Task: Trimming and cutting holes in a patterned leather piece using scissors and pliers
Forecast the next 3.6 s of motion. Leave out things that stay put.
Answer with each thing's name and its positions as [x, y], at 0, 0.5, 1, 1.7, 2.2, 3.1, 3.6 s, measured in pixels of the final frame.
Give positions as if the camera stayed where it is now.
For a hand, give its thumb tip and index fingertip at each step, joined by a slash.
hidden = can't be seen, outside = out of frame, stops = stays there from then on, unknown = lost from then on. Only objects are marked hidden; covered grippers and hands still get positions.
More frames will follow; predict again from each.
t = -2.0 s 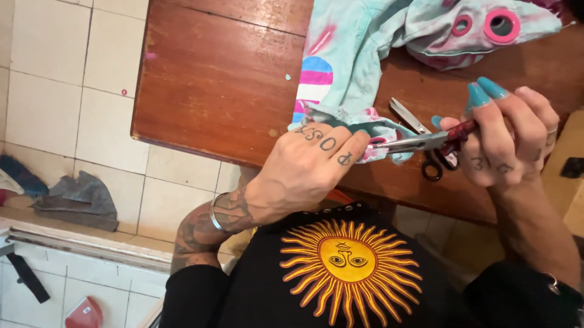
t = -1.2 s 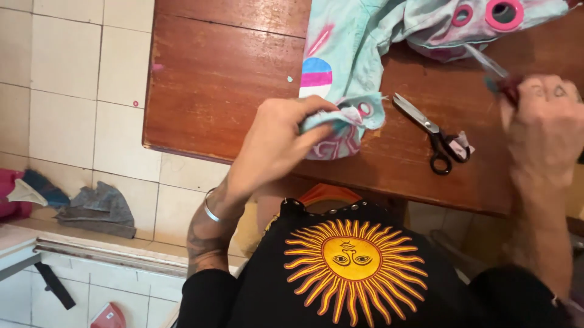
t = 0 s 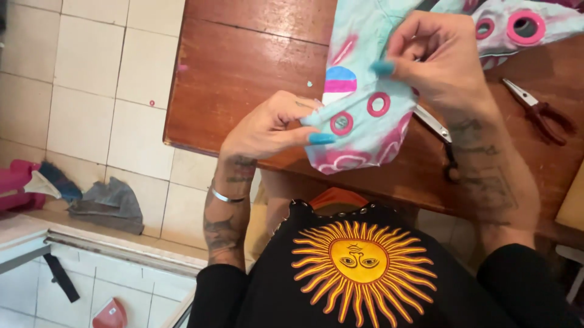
light blue and pink patterned garment: [365, 82] [375, 76] [404, 91] [409, 107] [446, 136] [386, 98] [386, 102]
left hand: [326, 134]/[337, 140] [347, 117]/[321, 125] [347, 118]/[353, 127] [368, 118]/[375, 111] [392, 144]/[352, 153] [324, 128]/[317, 128] [343, 128]/[327, 117]
right hand: [375, 58]/[394, 54] [430, 45]/[412, 56] [484, 53]/[468, 51] [453, 108]/[456, 100] [574, 102]/[521, 83] [382, 157]/[387, 152] [416, 143]/[424, 132]

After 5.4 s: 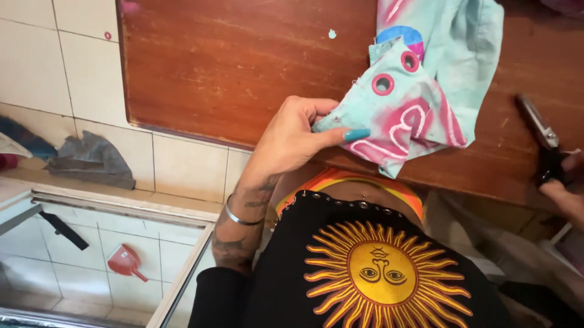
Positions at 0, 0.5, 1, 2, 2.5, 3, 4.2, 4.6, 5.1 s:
light blue and pink patterned garment: [429, 82] [425, 69] [411, 59] [413, 64] [414, 66] [418, 65] [422, 59] [418, 64] [408, 71]
black-handled scissors: hidden hidden [500, 133] [458, 125] [440, 125] [474, 133] [420, 166] [428, 169] [462, 137]
left hand: [360, 135]/[351, 135] [359, 133]/[356, 130] [348, 126]/[353, 126] [346, 127]/[350, 128] [349, 128]/[344, 135] [349, 129]/[349, 128] [347, 129]/[360, 113] [344, 135]/[354, 125] [337, 138]/[349, 123]

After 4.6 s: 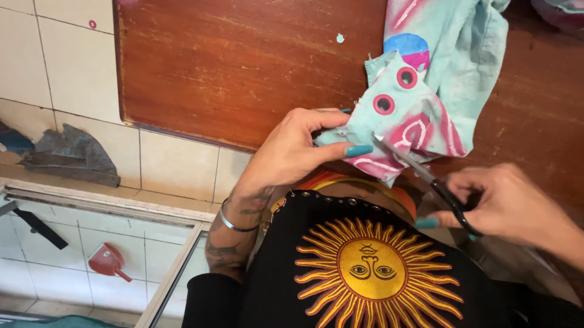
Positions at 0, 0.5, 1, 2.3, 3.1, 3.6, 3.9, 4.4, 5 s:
light blue and pink patterned garment: [436, 82] [427, 88] [432, 88] [445, 100] [445, 94] [439, 83] [460, 91] [471, 99] [478, 94]
black-handled scissors: [429, 178] [459, 147] [453, 148] hidden hidden [463, 185] [469, 197] [477, 194] [487, 195]
left hand: [358, 147]/[368, 137] [351, 151]/[364, 135] [357, 153]/[361, 150] [381, 172]/[391, 150] [375, 173]/[390, 157] [374, 154]/[384, 139] [406, 161]/[411, 146] [427, 156]/[430, 144] [424, 147]/[430, 145]
right hand: [428, 222]/[472, 211] [481, 173]/[507, 157] [465, 176]/[502, 167] unknown

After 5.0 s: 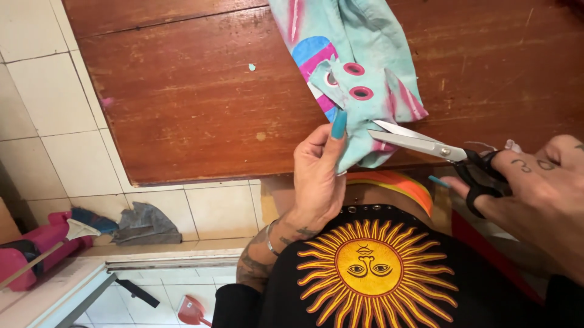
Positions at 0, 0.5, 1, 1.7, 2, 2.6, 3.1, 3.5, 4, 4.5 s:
light blue and pink patterned garment: [365, 68] [365, 68] [368, 68] [368, 72] [368, 71] [347, 67] [309, 91] [291, 109] [286, 106] [327, 49]
black-handled scissors: [454, 154] [450, 156] [452, 156] [459, 155] [458, 154] [523, 89] [497, 42] [502, 43] [510, 45] [468, 120]
left hand: [339, 132]/[350, 128] [340, 129]/[343, 124] [343, 131]/[345, 122] [351, 133]/[353, 125] [350, 133]/[355, 125] [355, 149]/[346, 113] [310, 151]/[322, 134] [303, 157]/[311, 155] [299, 159]/[306, 156] [337, 126]/[342, 94]
right hand: [448, 174]/[515, 180] [438, 180]/[505, 181] [447, 186]/[505, 178] [458, 195]/[520, 185] [456, 194]/[515, 185] [557, 102]/[553, 76] [535, 20]/[500, 22] unknown

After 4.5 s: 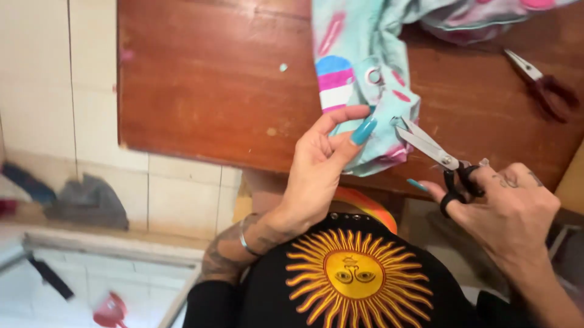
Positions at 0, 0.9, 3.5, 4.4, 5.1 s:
light blue and pink patterned garment: [370, 73] [393, 67] [365, 31] [370, 36] [365, 35]
black-handled scissors: [449, 163] [449, 155] [513, 141] stops
left hand: [362, 135]/[367, 112] [378, 134]/[384, 107] [301, 132]/[301, 120] [318, 142]/[310, 125] [315, 145]/[306, 127]
right hand: [423, 183]/[479, 192] [423, 174]/[468, 187] outside unknown

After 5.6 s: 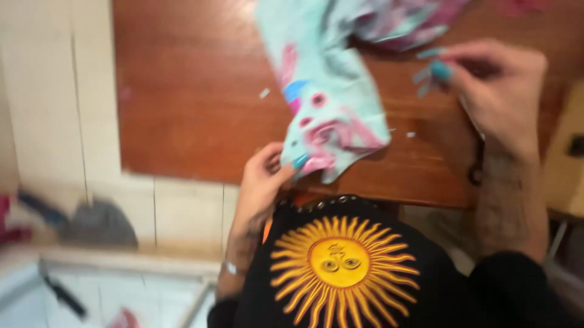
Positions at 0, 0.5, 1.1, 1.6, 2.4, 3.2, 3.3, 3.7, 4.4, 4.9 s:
light blue and pink patterned garment: [333, 82] [289, 105] [275, 108] [272, 118] [295, 165] [307, 157] [301, 144] [294, 153] [289, 132] [301, 131]
small black eyelet: hidden hidden hidden hidden [277, 226] [260, 255] hidden hidden hidden hidden
left hand: [300, 164]/[295, 152] [275, 169]/[271, 149] [270, 170]/[275, 161] [282, 188]/[279, 176] [293, 271]/[306, 240] [293, 294]/[283, 270] [317, 293]/[309, 236] [303, 209]/[302, 215] [293, 196]/[307, 193] [301, 195]/[308, 205]
right hand: [434, 60]/[443, 50] [289, 144]/[290, 144] [274, 148]/[273, 147] [299, 160]/[315, 160] [368, 232]/[360, 221] [387, 205]/[378, 193] [356, 200]/[354, 195] [319, 223]/[312, 205] [361, 228]/[363, 201] [338, 166]/[329, 181]

